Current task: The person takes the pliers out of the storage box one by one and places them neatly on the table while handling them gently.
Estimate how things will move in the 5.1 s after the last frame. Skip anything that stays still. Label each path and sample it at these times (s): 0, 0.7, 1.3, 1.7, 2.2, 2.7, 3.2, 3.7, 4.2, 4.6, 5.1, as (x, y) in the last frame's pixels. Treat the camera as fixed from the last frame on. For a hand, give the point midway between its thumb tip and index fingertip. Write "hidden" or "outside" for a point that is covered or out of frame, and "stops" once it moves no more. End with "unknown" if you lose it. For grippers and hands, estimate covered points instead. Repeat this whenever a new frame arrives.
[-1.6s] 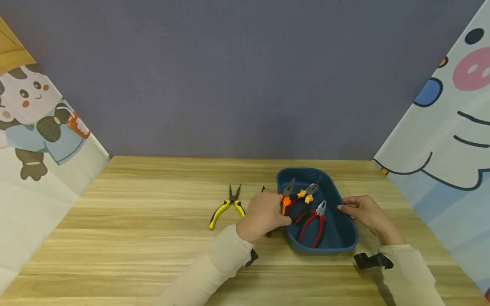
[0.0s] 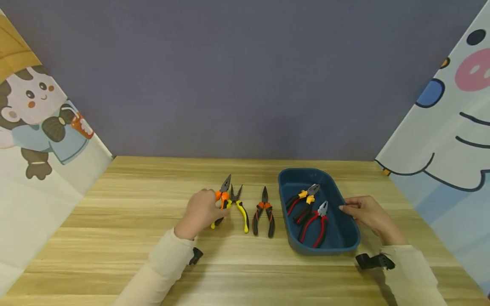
orange and black long-nose pliers: (222, 196) (210, 197) (205, 201) stops
left hand: (223, 214) (211, 214) (207, 217) (207, 216) (209, 216) (209, 216) (208, 216) (212, 209) (232, 199) (245, 200) (262, 192)

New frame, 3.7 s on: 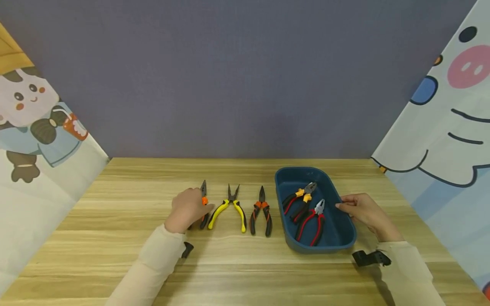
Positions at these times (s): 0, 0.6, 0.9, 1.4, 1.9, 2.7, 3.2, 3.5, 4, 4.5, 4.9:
left hand: (208, 210) (229, 200) (242, 200) (259, 192) (276, 191) (297, 201) (305, 205) (306, 206) (308, 210) (307, 206) (306, 205)

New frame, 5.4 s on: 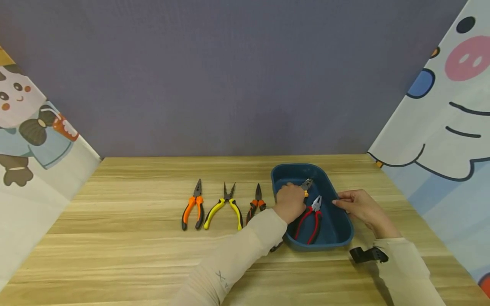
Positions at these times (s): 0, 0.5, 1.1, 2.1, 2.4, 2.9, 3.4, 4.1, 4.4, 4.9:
black combination pliers with yellow collars: (304, 192) (309, 195) (309, 194) (285, 193) (274, 195) (248, 197) (233, 196) (215, 194) (208, 194) (193, 195)
left hand: (303, 202) (311, 210) (310, 209) (284, 209) (272, 211) (247, 212) (232, 211) (216, 209) (208, 210) (194, 209)

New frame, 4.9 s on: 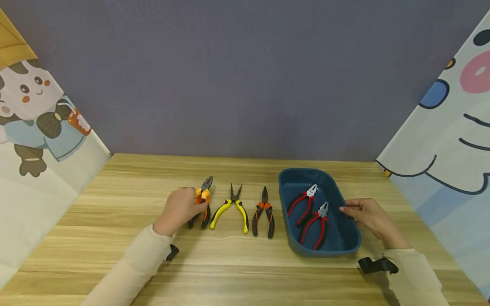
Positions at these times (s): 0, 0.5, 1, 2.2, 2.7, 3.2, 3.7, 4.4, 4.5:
black combination pliers with yellow collars: (202, 194) (190, 194) (185, 197) (184, 197) (184, 197) hidden hidden (183, 198) (183, 198)
left hand: (201, 208) (189, 208) (185, 208) (184, 212) (184, 208) (195, 201) (211, 198) (236, 198) (239, 198)

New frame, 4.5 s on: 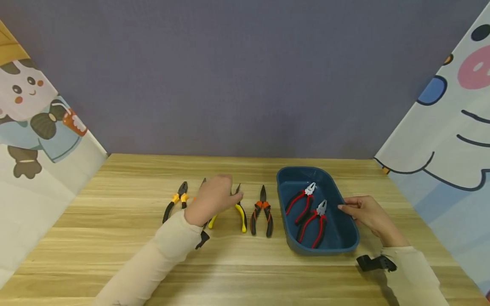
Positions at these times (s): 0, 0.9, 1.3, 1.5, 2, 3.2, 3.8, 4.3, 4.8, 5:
left hand: (237, 198) (262, 197) (278, 200) (288, 199) (305, 201) (310, 212) stops

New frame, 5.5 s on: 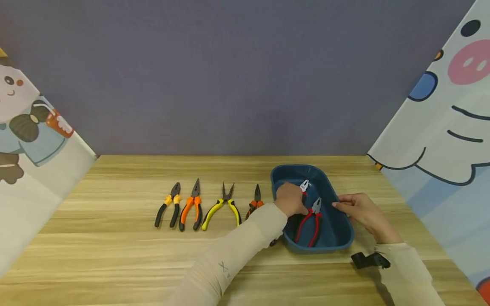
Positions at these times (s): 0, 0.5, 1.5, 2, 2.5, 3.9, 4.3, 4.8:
red and black combination pliers: (302, 192) (306, 188) (308, 186) (290, 186) (269, 188) (224, 197) (214, 201) (202, 198)
left hand: (305, 210) (309, 207) (308, 206) (288, 208) (267, 212) (224, 217) (212, 221) (199, 220)

